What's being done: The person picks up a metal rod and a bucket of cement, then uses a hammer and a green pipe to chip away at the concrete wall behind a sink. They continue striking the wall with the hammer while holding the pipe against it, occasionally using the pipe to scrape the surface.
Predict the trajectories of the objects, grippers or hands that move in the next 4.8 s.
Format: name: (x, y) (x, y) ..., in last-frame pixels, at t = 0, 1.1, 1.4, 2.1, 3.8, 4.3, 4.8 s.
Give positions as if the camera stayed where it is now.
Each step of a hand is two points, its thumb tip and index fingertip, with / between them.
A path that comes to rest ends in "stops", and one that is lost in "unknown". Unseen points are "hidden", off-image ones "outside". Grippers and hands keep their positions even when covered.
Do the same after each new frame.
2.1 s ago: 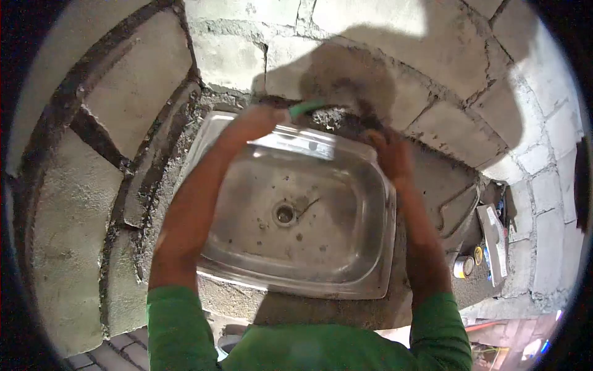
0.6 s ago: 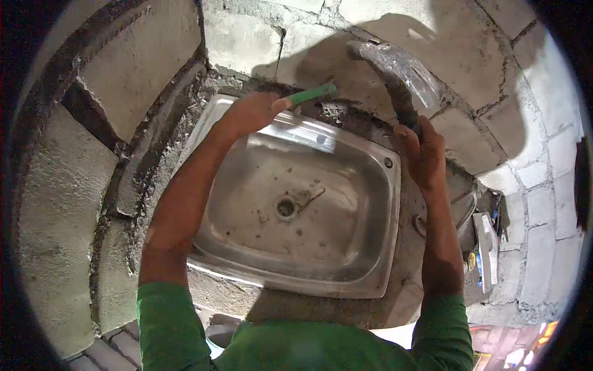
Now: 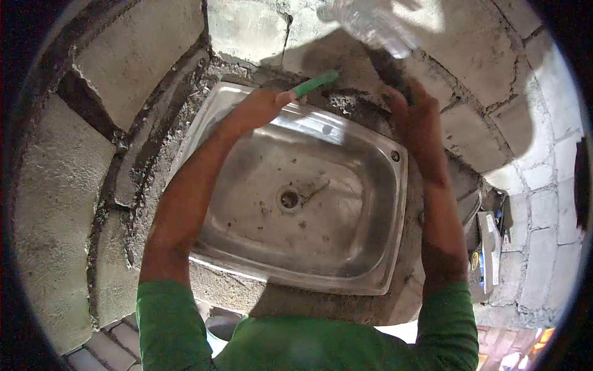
green plastic pipe: (291, 94) (295, 98) (293, 100) (298, 100) (299, 98) (310, 102) (303, 92)
claw hammer with dark handle: (389, 71) (400, 77) (365, 97) (398, 65) (373, 92) (428, 121) (422, 100)
left hand: (294, 94)/(279, 108) (295, 98)/(284, 109) (296, 99)/(288, 110) (304, 98)/(290, 110) (304, 100)/(290, 108) (316, 108)/(302, 119) (304, 92)/(287, 108)
right hand: (382, 93)/(392, 89) (388, 98)/(398, 87) (372, 101)/(377, 93) (391, 86)/(406, 89) (374, 109)/(384, 104) (423, 142)/(437, 135) (419, 125)/(425, 120)

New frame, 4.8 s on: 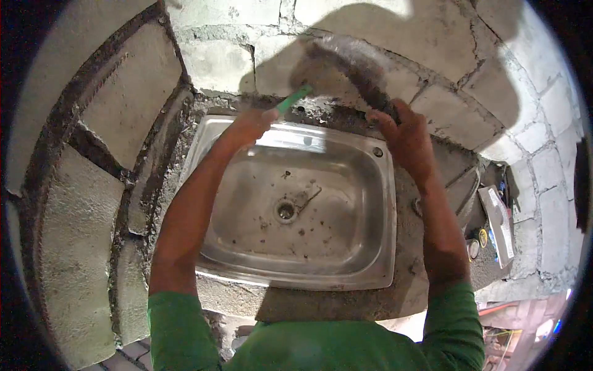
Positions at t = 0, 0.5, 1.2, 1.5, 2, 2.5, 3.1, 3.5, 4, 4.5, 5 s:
green plastic pipe: (276, 111) (277, 109) (276, 113) (277, 112) (275, 115) (281, 120) (281, 123) (278, 127) (267, 116) (302, 140) (291, 137)
claw hammer with dark handle: (374, 94) (352, 96) (394, 64) (365, 69) (356, 83) (357, 89) (441, 184) (460, 225) (439, 246) (442, 234) (446, 237)
left hand: (276, 112)/(266, 129) (278, 111)/(268, 119) (278, 114)/(270, 118) (279, 115)/(269, 120) (280, 116)/(270, 121) (285, 127)/(279, 131) (279, 133)/(277, 135) (284, 135)/(276, 133) (273, 128)/(264, 130) (309, 146)/(293, 139) (290, 154)/(291, 143)
right hand: (376, 117)/(383, 110) (352, 118)/(362, 110) (370, 87)/(375, 86) (370, 100)/(372, 87) (360, 102)/(369, 101) (358, 105)/(372, 107) (438, 198)/(444, 198) (452, 241)/(446, 239) (433, 265)/(432, 267) (441, 249)/(434, 256) (449, 239)/(439, 255)

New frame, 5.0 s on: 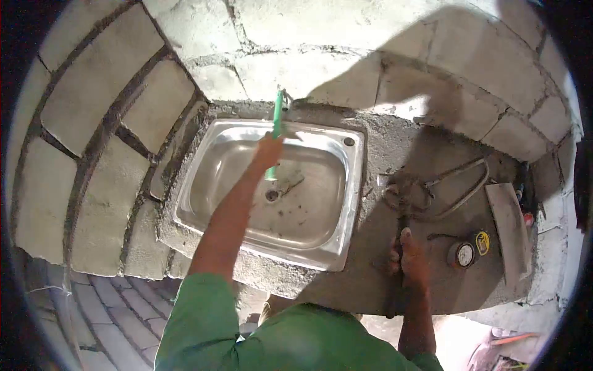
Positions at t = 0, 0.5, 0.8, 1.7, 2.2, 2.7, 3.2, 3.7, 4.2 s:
green plastic pipe: (276, 133) (297, 131) (249, 125) (278, 101) (196, 58) (222, 147) (256, 110) (248, 116) (247, 114)
claw hammer with dark handle: (403, 227) (396, 225) (395, 229) (397, 228) (392, 227) (392, 228) (393, 223) (349, 110) (309, 92)
left hand: (275, 147)/(276, 138) (305, 132)/(305, 137) (248, 133)/(241, 125) (283, 105)/(282, 103) (216, 56)/(216, 47) (236, 124)/(238, 114) (260, 113)/(261, 109) (265, 108)/(265, 101) (262, 107)/(265, 100)
right hand: (406, 230)/(395, 247) (397, 233)/(389, 247) (398, 231)/(388, 247) (397, 233)/(390, 248) (394, 229)/(386, 250) (394, 230)/(388, 248) (396, 227)/(387, 244) (348, 128)/(354, 137) (309, 107)/(323, 110)

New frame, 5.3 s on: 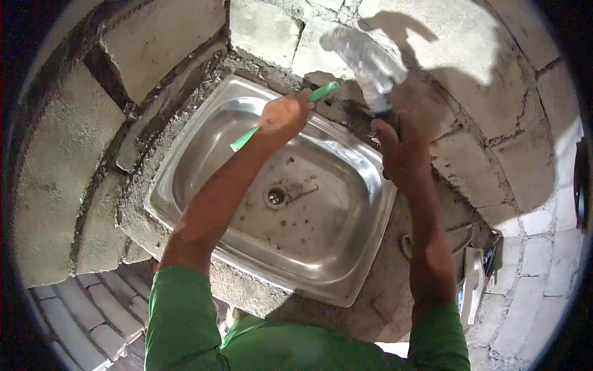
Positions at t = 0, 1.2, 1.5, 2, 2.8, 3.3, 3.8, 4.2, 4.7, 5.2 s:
green plastic pipe: (284, 114) (313, 102) (311, 97) (297, 107) (296, 109) (346, 153) (303, 103) (290, 111) (292, 112) (291, 129)
claw hammer with dark handle: (381, 105) (378, 109) (400, 120) (413, 122) (382, 110) (423, 137) (410, 144) (405, 147) (376, 119) (425, 139)
left hand: (309, 105)/(305, 99) (316, 107)/(313, 101) (318, 104)/(314, 99) (325, 101)/(324, 92) (323, 103)/(317, 100) (363, 152)/(360, 144) (312, 106)/(301, 104) (314, 105)/(301, 104) (319, 106)/(304, 106) (312, 114)/(303, 121)
right hand: (379, 125)/(384, 126) (377, 127)/(389, 128) (400, 140)/(405, 146) (410, 140)/(412, 147) (381, 126)/(391, 132) (417, 160)/(424, 158) (410, 165)/(411, 170) (391, 149)/(400, 143) (379, 130)/(389, 134) (415, 161)/(420, 162)

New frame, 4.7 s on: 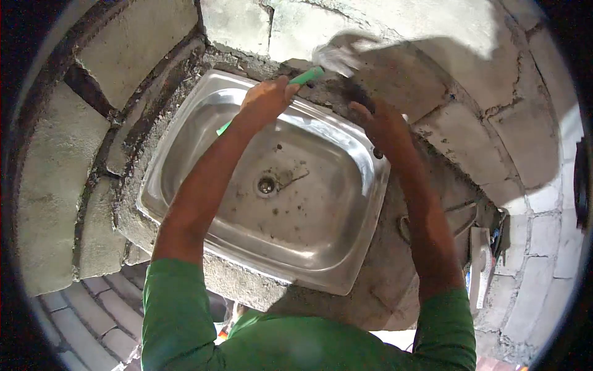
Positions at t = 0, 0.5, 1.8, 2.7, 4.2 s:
green plastic pipe: (271, 98) (267, 114) (234, 123) (274, 88) (275, 70)
claw hammer with dark handle: (357, 95) (410, 111) (476, 214) (456, 205) (376, 45)
left hand: (298, 89)/(283, 91) (285, 96)/(280, 105) (242, 125)/(241, 115) (295, 77)/(280, 84) (289, 68)/(277, 73)
right hand: (359, 105)/(373, 110) (400, 135)/(408, 137) (465, 231)/(475, 219) (434, 227)/(446, 207) (328, 69)/(357, 57)

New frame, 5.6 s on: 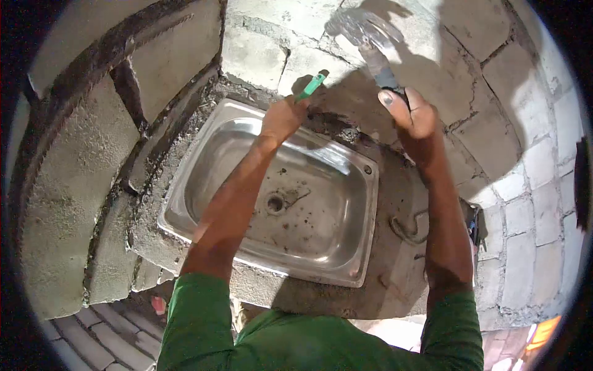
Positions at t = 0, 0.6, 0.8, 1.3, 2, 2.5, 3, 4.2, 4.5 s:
green plastic pipe: (296, 100) (299, 103) (298, 103) (301, 98) (266, 148) (375, 283) (452, 273) (442, 278) (442, 278)
claw hammer with dark handle: (384, 76) (368, 52) (412, 57) (424, 25) (424, 191) (417, 235) (412, 242) stops
left hand: (304, 102)/(294, 105) (312, 105)/(300, 107) (313, 105)/(302, 107) (308, 105)/(306, 106) (281, 135)/(275, 138) (355, 255)/(346, 251) (377, 353)/(369, 343) outside outside
right hand: (388, 93)/(397, 106) (367, 71)/(379, 80) (370, 77)/(385, 72) (387, 47)/(399, 52) (422, 203)/(434, 199) (415, 254)/(421, 244) (421, 273)/(430, 260) (442, 367)/(442, 363) (482, 336)/(483, 328)

